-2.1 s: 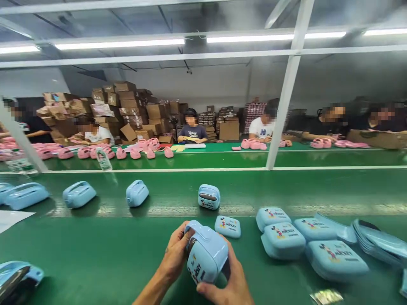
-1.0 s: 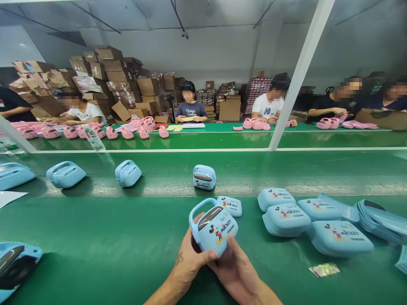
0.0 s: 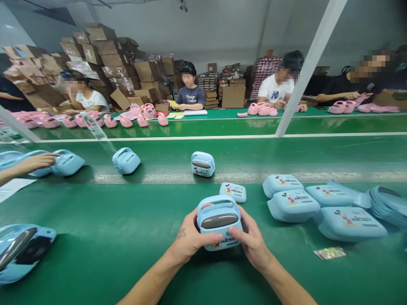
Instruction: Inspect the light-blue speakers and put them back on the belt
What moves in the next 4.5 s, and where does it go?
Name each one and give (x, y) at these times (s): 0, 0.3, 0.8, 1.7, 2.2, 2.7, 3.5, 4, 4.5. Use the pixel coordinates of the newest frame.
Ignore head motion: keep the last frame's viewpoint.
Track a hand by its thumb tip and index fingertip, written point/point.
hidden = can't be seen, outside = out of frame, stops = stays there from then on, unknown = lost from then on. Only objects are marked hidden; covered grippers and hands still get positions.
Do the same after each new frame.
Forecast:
light-blue speaker with handle: (219, 221) (221, 221) (215, 216) (218, 217) (216, 222) (215, 223) (219, 219) (217, 217) (230, 226)
light-blue Mickey speaker cover: (221, 237) (223, 237) (228, 220) (221, 234) (217, 242) (217, 239) (218, 234) (226, 223) (243, 232)
left hand: (223, 238)/(217, 208) (224, 243)/(218, 207) (225, 237)/(210, 200) (212, 203)/(215, 201) (191, 204)/(209, 207) (193, 205)/(211, 209) (200, 203)/(212, 205) (210, 199)/(216, 200) (237, 217)/(236, 212)
right hand: (228, 228)/(223, 207) (233, 226)/(226, 208) (232, 204)/(231, 211) (232, 206)/(230, 207) (211, 242)/(221, 209) (225, 227)/(222, 208) (239, 197)/(221, 206) (224, 218)/(224, 210) (239, 234)/(235, 215)

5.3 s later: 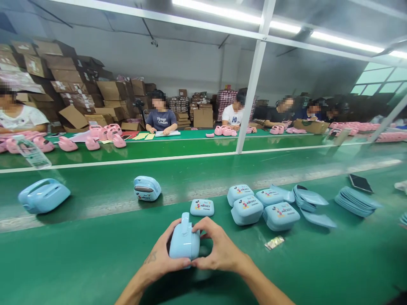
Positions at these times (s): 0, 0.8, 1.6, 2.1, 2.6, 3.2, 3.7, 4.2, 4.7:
light-blue speaker with handle: (184, 241) (183, 243) (175, 241) (173, 239) (159, 229) (145, 225) (134, 225) (144, 227) (161, 233)
light-blue Mickey speaker cover: (196, 244) (197, 241) (199, 238) (194, 240) (210, 220) (198, 208) (169, 222) stops
light-blue Mickey speaker cover: (202, 207) (202, 207) (202, 207) (202, 207) (202, 207) (199, 209) (197, 210) (204, 211) (205, 215)
left hand: (188, 260)/(185, 222) (190, 264)/(185, 225) (184, 263)/(177, 222) (177, 243)/(172, 217) (152, 225)/(150, 213) (131, 223)/(135, 211) (111, 228)/(129, 207) (129, 225)/(140, 211) (144, 229)/(153, 215)
right hand: (196, 265)/(191, 233) (199, 254)/(187, 222) (208, 249)/(196, 221) (195, 262)/(189, 223) (220, 214)/(201, 215) (198, 218)/(200, 200) (191, 221)/(187, 202) (208, 222)/(203, 207) (205, 227)/(202, 210)

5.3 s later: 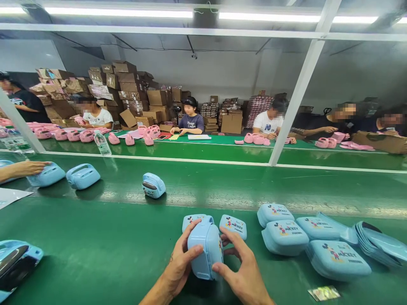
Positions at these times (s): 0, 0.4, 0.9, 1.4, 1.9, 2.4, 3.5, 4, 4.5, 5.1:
light-blue speaker with handle: (203, 249) (205, 251) (206, 256) (205, 251) (210, 264) (213, 258) (211, 267) (206, 265) stops
light-blue Mickey speaker cover: (218, 248) (217, 250) (208, 258) (200, 248) (204, 269) (210, 257) (218, 278) (218, 269) stops
left hand: (200, 246)/(200, 221) (203, 248)/(204, 223) (195, 247)/(203, 229) (192, 231)/(207, 230) (194, 270)/(207, 229) (205, 238)/(213, 240) (212, 296)/(213, 243) (209, 253)/(209, 235) (213, 256)/(209, 237) (209, 252)/(211, 237)
right hand: (210, 269)/(218, 231) (209, 268)/(215, 235) (208, 281)/(217, 238) (223, 258)/(218, 243) (215, 271)/(219, 232) (219, 245)/(218, 235) (227, 259)/(221, 238) outside/(212, 241) outside/(212, 243) outside/(212, 241)

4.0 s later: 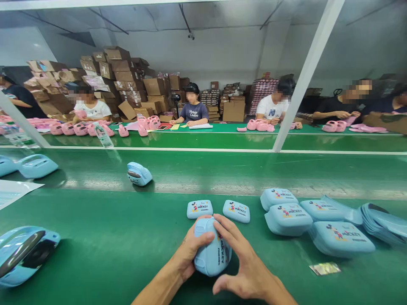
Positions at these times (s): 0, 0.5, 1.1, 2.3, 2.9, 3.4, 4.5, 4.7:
light-blue speaker with handle: (210, 246) (209, 248) (211, 247) (207, 254) (211, 248) (213, 248) (209, 245) (209, 246)
light-blue Mickey speaker cover: (221, 249) (220, 250) (219, 250) (198, 253) (201, 245) (204, 244) (220, 249) (220, 249)
left hand: (212, 235)/(211, 219) (216, 238)/(211, 220) (211, 234)/(214, 220) (189, 236)/(218, 237) (194, 223)/(221, 227) (196, 223)/(221, 229) (214, 234)/(209, 218) (216, 237)/(208, 219)
right hand: (213, 293)/(214, 224) (214, 288)/(214, 226) (213, 288)/(215, 224) (224, 267)/(219, 227) (225, 255)/(220, 223) (222, 272)/(218, 222) (209, 288)/(214, 222) (213, 285)/(215, 223)

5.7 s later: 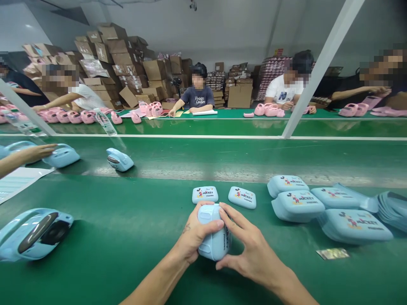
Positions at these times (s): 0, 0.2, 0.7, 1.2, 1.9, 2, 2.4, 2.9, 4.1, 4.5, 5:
light-blue speaker with handle: (212, 231) (212, 231) (217, 225) (221, 217) (224, 224) (221, 219) (219, 216) (222, 219) (217, 213) stops
light-blue Mickey speaker cover: (224, 235) (223, 234) (214, 221) (219, 227) (218, 233) (214, 227) (213, 224) (224, 232) (215, 222) stops
left hand: (225, 223)/(212, 206) (223, 219)/(212, 206) (209, 204)/(217, 206) (228, 233)/(216, 202) (217, 218)/(215, 203) (208, 206)/(212, 203) (205, 203)/(208, 203) (225, 227)/(211, 204) (206, 206)/(208, 201) (204, 206)/(207, 200) (207, 207)/(209, 201)
right hand: (217, 268)/(219, 211) (215, 268)/(218, 209) (228, 224)/(226, 199) (221, 239)/(231, 206) (232, 228)/(236, 197) (240, 226)/(235, 197) (226, 234)/(226, 201) (241, 236)/(232, 205) (221, 239)/(226, 197) (220, 236)/(225, 198) (226, 235)/(229, 195)

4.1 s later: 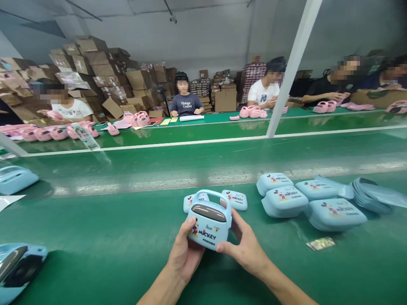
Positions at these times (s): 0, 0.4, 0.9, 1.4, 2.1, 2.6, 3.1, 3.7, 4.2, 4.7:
light-blue speaker with handle: (209, 221) (209, 221) (210, 220) (209, 220) (218, 229) (215, 227) (213, 228) (214, 231) (217, 227) (218, 223)
light-blue Mickey speaker cover: (207, 231) (207, 231) (208, 231) (214, 228) (229, 233) (226, 231) (213, 245) (215, 249) (224, 240) (230, 228)
left hand: (196, 215)/(199, 210) (195, 215)/(198, 209) (197, 217)/(200, 210) (210, 240)/(195, 202) (223, 221)/(214, 212) (219, 219)/(212, 210) (190, 208)/(208, 211) (192, 209)/(209, 214) (221, 266)/(211, 203) (223, 219)/(211, 204)
right hand: (213, 249)/(217, 203) (212, 246)/(216, 205) (218, 244)/(219, 201) (229, 232)/(214, 206) (231, 214)/(229, 222) (228, 215)/(225, 220) (211, 244)/(220, 210) (210, 246)/(220, 217) (232, 234)/(223, 209) (234, 217)/(231, 218)

